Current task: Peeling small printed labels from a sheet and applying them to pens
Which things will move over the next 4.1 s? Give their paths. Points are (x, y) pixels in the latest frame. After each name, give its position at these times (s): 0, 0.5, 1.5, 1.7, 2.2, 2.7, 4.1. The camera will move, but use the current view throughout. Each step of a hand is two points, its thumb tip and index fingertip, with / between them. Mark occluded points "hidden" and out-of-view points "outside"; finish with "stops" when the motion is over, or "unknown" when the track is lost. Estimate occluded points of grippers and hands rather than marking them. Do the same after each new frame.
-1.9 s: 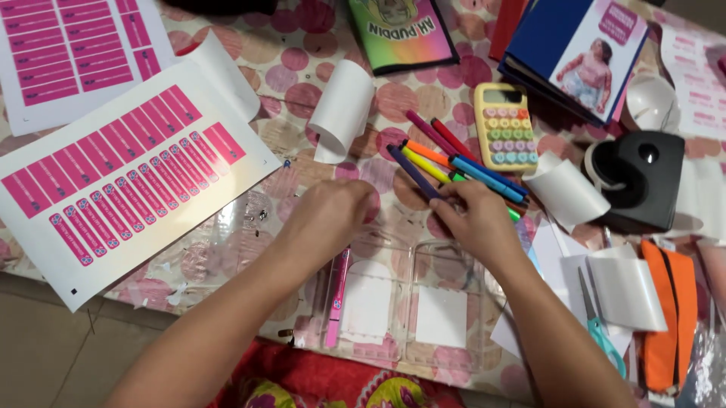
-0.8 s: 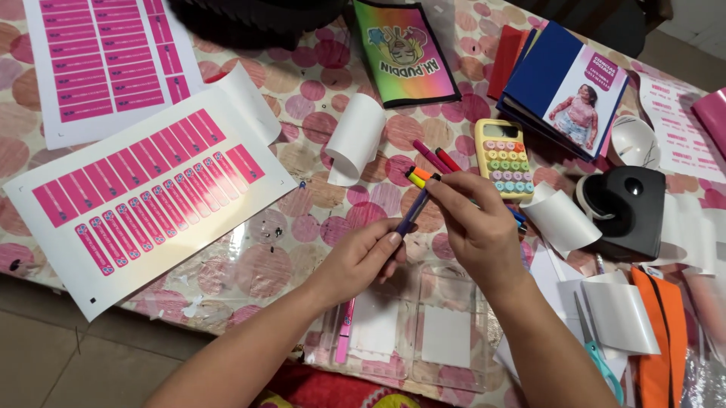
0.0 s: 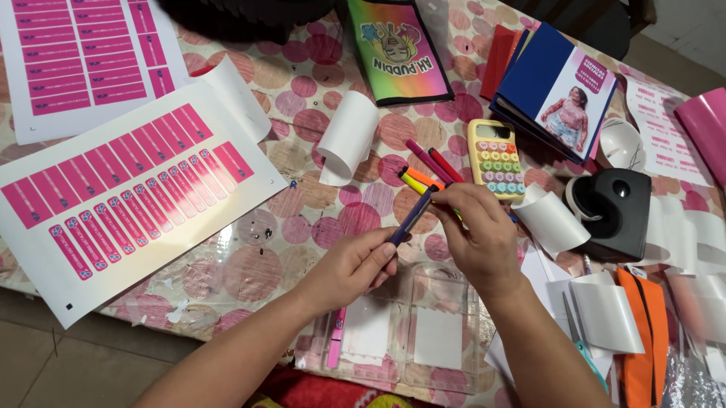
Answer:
dark purple marker: (411, 219) (409, 218) (412, 223) (411, 225) (413, 230) (410, 233) (387, 231)
left hand: (387, 245)/(407, 238) (388, 248)/(405, 234) (390, 255)/(409, 242) (392, 257)/(409, 247) (390, 259)/(411, 251) (389, 260)/(407, 247) (372, 235)/(394, 236)
right hand: (433, 199)/(435, 194) (427, 202)/(456, 214) (434, 209)/(452, 227) (432, 210)/(443, 228) (436, 213)/(434, 210) (428, 217)/(435, 212) (516, 281)/(515, 271)

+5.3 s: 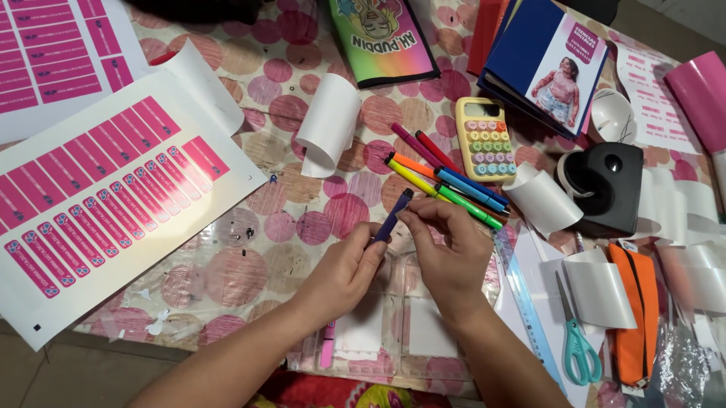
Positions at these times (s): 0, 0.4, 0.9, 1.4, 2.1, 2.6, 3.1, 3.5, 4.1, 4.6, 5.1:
dark purple marker: (389, 223) (388, 227) (389, 228) (386, 230) (384, 229) (384, 230) (385, 232) (389, 233) (347, 224) (307, 226) (299, 235)
left hand: (379, 245)/(389, 238) (382, 250)/(389, 245) (381, 248)/(391, 243) (381, 249)/(389, 243) (381, 254)/(386, 241) (383, 253)/(387, 241) (382, 253)/(388, 241) (381, 253)/(387, 243) (335, 244)/(342, 221) (302, 233)/(301, 222) (303, 241)/(301, 219)
right hand: (405, 210)/(423, 215) (402, 214)/(415, 228) (401, 215)/(414, 230) (396, 217)/(409, 229) (405, 224)/(406, 229) (401, 225)/(411, 227) (400, 223)/(421, 212) (407, 222)/(433, 236) (438, 242)/(438, 230) (428, 226)/(430, 217) (397, 219)/(402, 216)

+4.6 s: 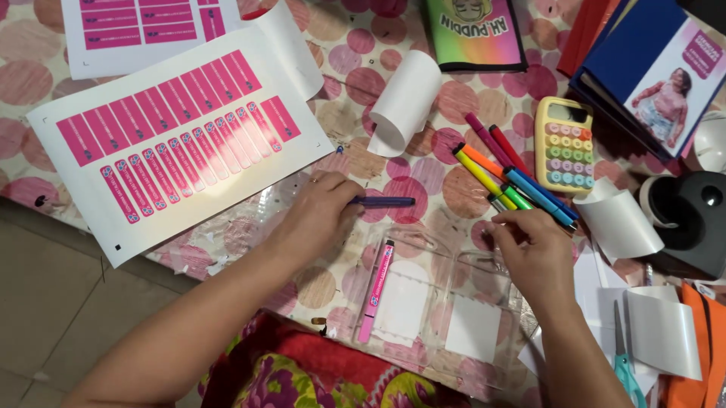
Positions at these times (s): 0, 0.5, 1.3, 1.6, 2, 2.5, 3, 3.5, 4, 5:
dark purple marker: (378, 202) (372, 209) (287, 224) stops
white sheet of rounded pink labels: (179, 138) (179, 138) (195, 134) (178, 158) (182, 161) (161, 166) (178, 158) (208, 130) (206, 138) (206, 138)
pink name label: (119, 194) (119, 194) (119, 194) (119, 194) (171, 230) (187, 246) (204, 246) (254, 176) (293, 235) (377, 255)
left hand: (362, 209)/(363, 198) (363, 217)/(365, 194) (140, 235)/(82, 222) (164, 269)/(157, 250) (175, 284)/(186, 273) (171, 285)/(172, 291) (177, 285)/(182, 284) (169, 252)/(147, 237) (272, 277)/(284, 246) (365, 264)/(372, 248)
right hand: (491, 225)/(496, 216) (465, 212)/(472, 209) (250, 217)/(243, 206) (178, 263)/(169, 254) (175, 279)/(163, 265) (196, 279)/(181, 266) (205, 267)/(198, 259) (239, 180)/(239, 176) (270, 299)/(272, 273) (385, 263)/(380, 249)

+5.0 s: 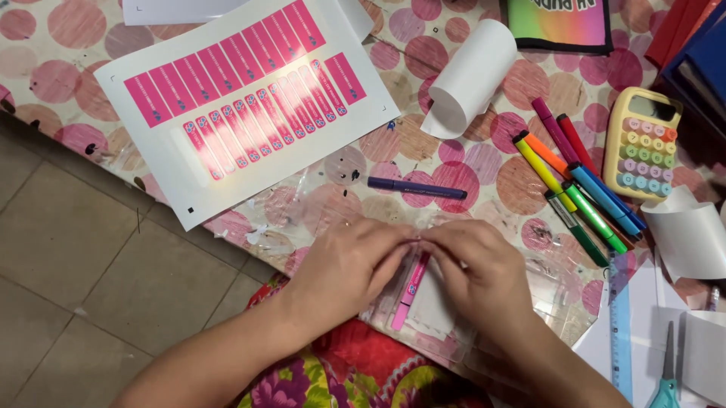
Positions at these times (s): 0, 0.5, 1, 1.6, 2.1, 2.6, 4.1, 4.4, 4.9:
dark purple marker: (416, 188) (420, 179) (416, 170) (407, 171) (405, 175) (404, 177) (406, 177) (410, 175) (416, 174)
pink name label: (417, 240) (439, 170) (438, 152) (420, 144) (414, 146) stops
left hand: (407, 249)/(416, 233) (393, 179)/(394, 183) (393, 175)/(396, 174) (386, 180)/(384, 173) (375, 180)/(387, 176) (377, 183)/(389, 175) (382, 190)/(404, 175) stops
right hand: (427, 251)/(423, 235) (431, 179)/(435, 169) (428, 173)/(429, 166) (419, 163)/(422, 168) (420, 170)/(421, 179) (415, 171)/(417, 184) (416, 172)/(419, 183) (424, 178)/(421, 178) (432, 178)/(437, 152)

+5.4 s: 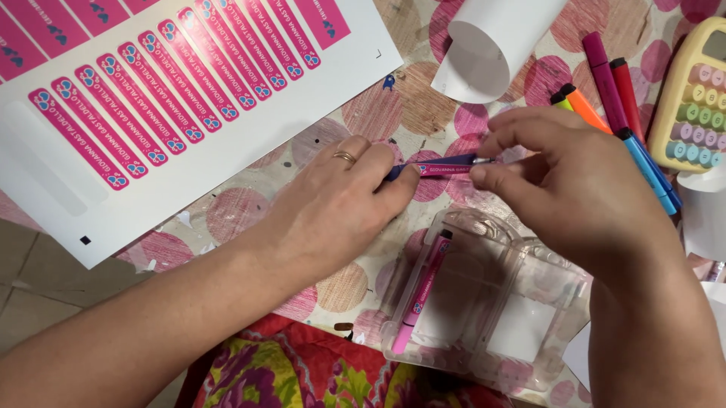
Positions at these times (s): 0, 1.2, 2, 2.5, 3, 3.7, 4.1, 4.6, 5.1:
pink name label: (447, 169) (454, 159) (451, 155) (450, 155) (449, 157) (453, 154) (453, 154) (455, 161) (450, 160)
right hand: (476, 176)/(483, 159) (488, 149)/(511, 145) (488, 145)/(527, 142) (488, 147)/(527, 148) (479, 152)/(518, 142) (509, 143)/(493, 134) (491, 148)/(495, 150) (505, 157)/(509, 166) (481, 162)/(500, 151)

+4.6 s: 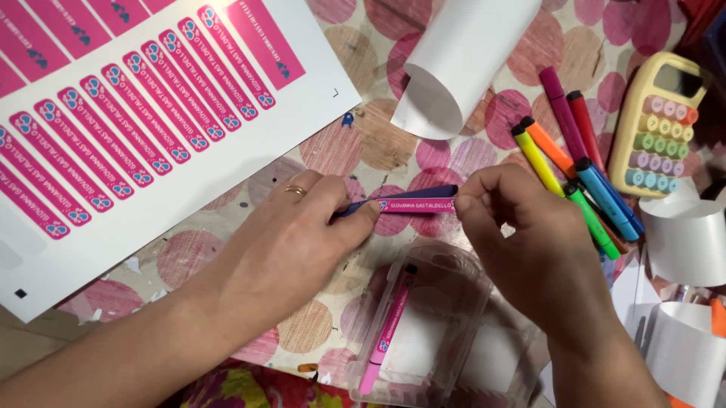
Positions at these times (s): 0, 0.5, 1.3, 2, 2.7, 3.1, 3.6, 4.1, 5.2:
dark purple marker: (398, 198) (395, 197) (392, 204) (392, 203) (383, 200) (380, 199) (380, 198) (385, 198) (404, 194)
pink name label: (416, 205) (412, 204) (444, 216) (437, 207) (426, 197) (419, 198) (418, 201) (418, 202) (411, 202)
left hand: (350, 227)/(369, 205) (338, 227)/(375, 203) (321, 222)/(357, 201) (331, 213)/(370, 190) (340, 214)/(358, 202) (336, 217)/(356, 206) (338, 219)/(352, 211) (338, 232)/(371, 208) (351, 230)/(368, 212)
right hand: (465, 200)/(470, 209) (443, 203)/(461, 193) (476, 221)/(484, 218) (428, 219)/(449, 200) (402, 206)/(439, 192) (393, 209)/(431, 199) (390, 207)/(427, 201) (393, 206)/(427, 200) (452, 214)/(436, 187)

